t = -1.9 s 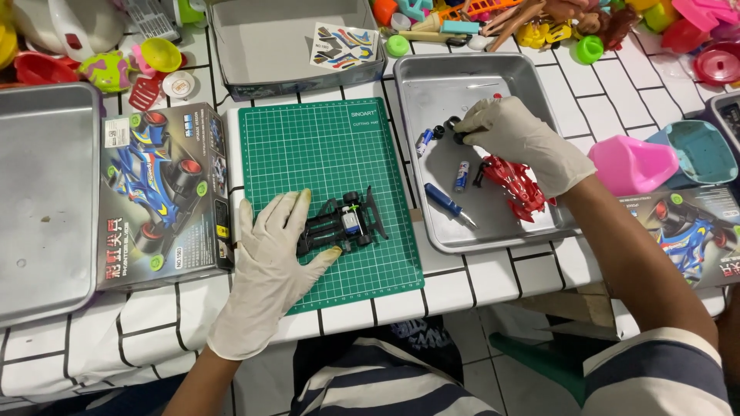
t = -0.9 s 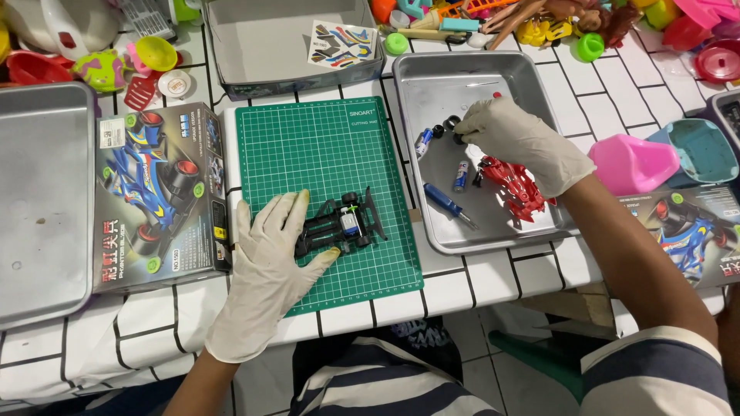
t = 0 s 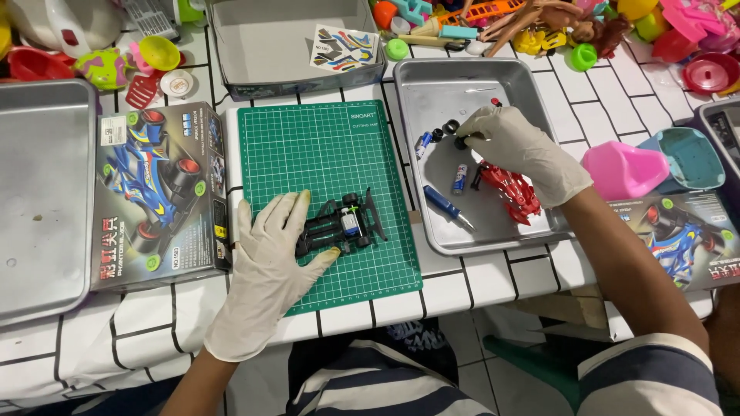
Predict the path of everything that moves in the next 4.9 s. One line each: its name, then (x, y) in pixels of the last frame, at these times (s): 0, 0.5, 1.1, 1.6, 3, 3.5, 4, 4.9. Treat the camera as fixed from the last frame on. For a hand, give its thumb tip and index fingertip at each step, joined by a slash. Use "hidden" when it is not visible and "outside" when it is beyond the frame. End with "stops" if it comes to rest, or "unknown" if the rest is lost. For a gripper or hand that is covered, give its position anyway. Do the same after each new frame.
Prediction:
right hand: (467, 144)/(460, 132) (464, 143)/(460, 131) (468, 145)/(458, 139) (473, 145)/(458, 145) (455, 128)/(448, 108) (444, 133)/(433, 115) (448, 142)/(433, 126) (452, 137)/(440, 118)

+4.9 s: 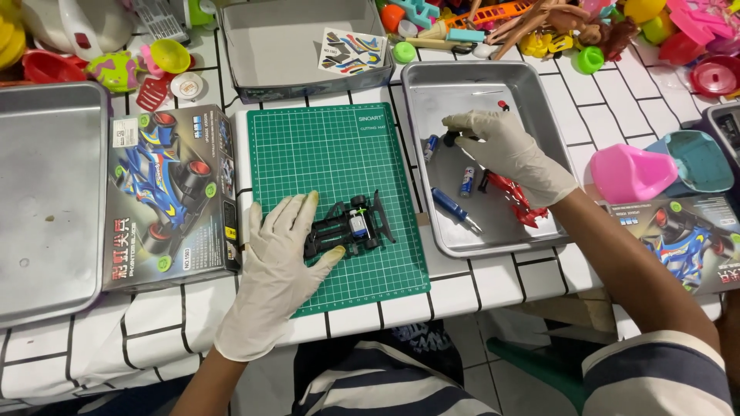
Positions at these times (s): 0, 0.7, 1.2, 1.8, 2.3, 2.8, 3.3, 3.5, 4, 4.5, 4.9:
small black wheel: (451, 138) (452, 141) (451, 142) (449, 144) (449, 145) (449, 148) (451, 145) (470, 140) stops
right hand: (458, 139)/(447, 120) (455, 150)/(450, 118) (455, 150)/(446, 126) (456, 147)/(445, 136) (447, 149)/(441, 139) (448, 153)/(448, 147) (455, 153)/(446, 130) (467, 145)/(458, 126) (506, 106)/(499, 97) (489, 99)/(485, 90) (490, 92)/(484, 86)

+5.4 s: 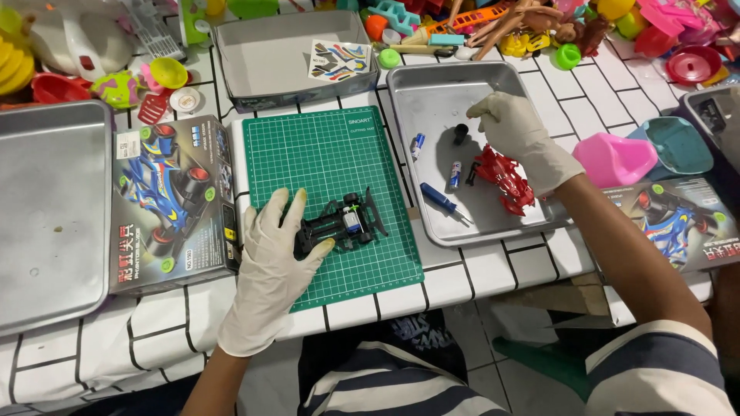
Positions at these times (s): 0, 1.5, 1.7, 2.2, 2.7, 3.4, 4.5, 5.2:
small black wheel: hidden (388, 262) (364, 264) (374, 267) (377, 281) (371, 267) (400, 274) (362, 284)
left hand: (332, 243)/(303, 190) (400, 270)/(383, 247) (378, 266)/(366, 251) (386, 273)/(374, 255) (395, 292)/(378, 275) (380, 271)/(371, 255) (397, 283)/(386, 264) (376, 291)/(352, 261)
right hand: (486, 115)/(474, 114) (398, 261)/(406, 230) (409, 247)/(415, 236) (397, 275)/(393, 262) (395, 297)/(397, 284) (394, 287)/(393, 278) (413, 286)/(413, 278) (393, 302)/(389, 275)

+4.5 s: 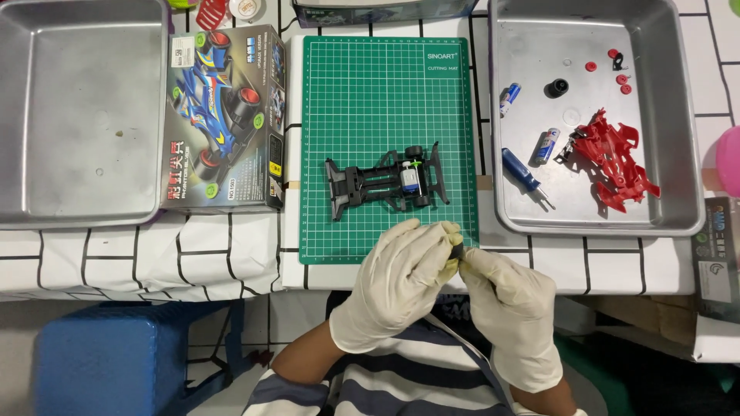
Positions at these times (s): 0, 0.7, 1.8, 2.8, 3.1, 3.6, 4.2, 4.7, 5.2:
black toy car chassis: (384, 184) (384, 184) (395, 183) (417, 214) (422, 218) (434, 215) (434, 213) (430, 212) (429, 199)
small black wheel: (457, 251) (412, 255) (498, 230) (506, 228) (520, 225) (537, 214) (530, 214) (514, 226) (522, 199)
thin metal axle: hidden hidden (468, 204) (458, 217) (482, 217) (497, 211) (491, 205) (477, 212) (482, 190)
left hand: (453, 262)/(447, 241) (429, 269)/(408, 230) (375, 181)/(354, 166) (415, 220)/(403, 188) (424, 222)/(412, 193) (443, 216)/(428, 181) (440, 211)/(427, 178) (433, 212)/(419, 177) (430, 206)/(398, 137)
right hand: (467, 264)/(470, 256) (443, 280)/(445, 250) (486, 238)/(496, 214) (489, 231)/(504, 215) (505, 226)/(517, 210) (516, 218)/(529, 202) (511, 223)/(524, 203) (498, 229)/(511, 221) (512, 203)/(518, 189)

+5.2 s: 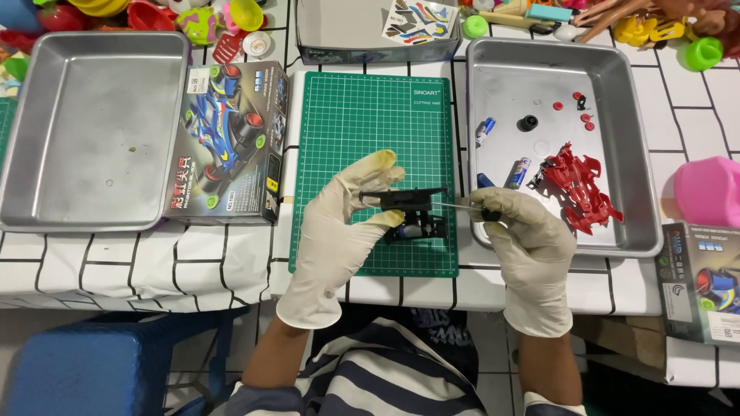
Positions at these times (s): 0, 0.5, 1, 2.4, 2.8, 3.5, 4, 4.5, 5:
black toy car chassis: (408, 211) (424, 220) (451, 264) (439, 259) (437, 250) (395, 207) (391, 196) (394, 214) (387, 219)
small black wheel: (490, 214) (488, 223) hidden (478, 241) (472, 245) (429, 201) (418, 198) (422, 209) hidden
thin metal axle: (456, 206) (464, 220) hidden hidden hidden hidden hidden hidden hidden
left hand: (408, 216)/(381, 155) (435, 225)/(423, 201) (458, 272)/(444, 250) (439, 271)/(426, 240) (434, 265)/(431, 232) (414, 220)/(400, 181) (411, 233)/(376, 206) (415, 241)/(386, 188) (369, 195)/(365, 192)
right hand: (482, 217)/(487, 205) (476, 225)/(484, 214) (490, 246)/(486, 221) (483, 257)/(490, 233) (476, 255)/(487, 234) (431, 233)/(438, 209) (447, 245)/(448, 220) (433, 246)/(434, 222) (419, 234)/(414, 200)

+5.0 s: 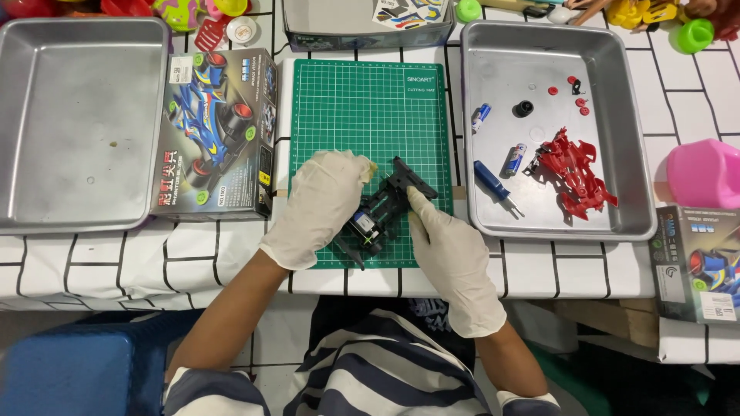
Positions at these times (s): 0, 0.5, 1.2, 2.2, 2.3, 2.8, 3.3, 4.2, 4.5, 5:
black toy car chassis: (384, 209) (395, 199) (389, 200) (384, 220) (385, 218) (381, 218) (387, 222) (375, 213) (364, 223) (365, 220)
small black wheel: (523, 109) (523, 109) (525, 108) (403, 184) (404, 186) (407, 191) (404, 194) (401, 190) hidden hidden
left hand: (365, 185)/(360, 183) (434, 228)/(384, 159) (410, 243)/(390, 175) (390, 221)/(391, 196) (388, 221)/(391, 197) (408, 238)/(394, 184) (398, 243)/(392, 188) (358, 244)/(356, 159) (341, 261)/(340, 172) (343, 253)/(337, 173)
right hand: (417, 224)/(410, 190) (453, 232)/(450, 193) (530, 109)/(537, 97) (406, 192)/(402, 172) (405, 196)/(400, 178) (411, 196)/(406, 178) (415, 200)/(407, 182) (393, 253)/(392, 176) (386, 264)/(382, 187) (384, 252)/(383, 178)

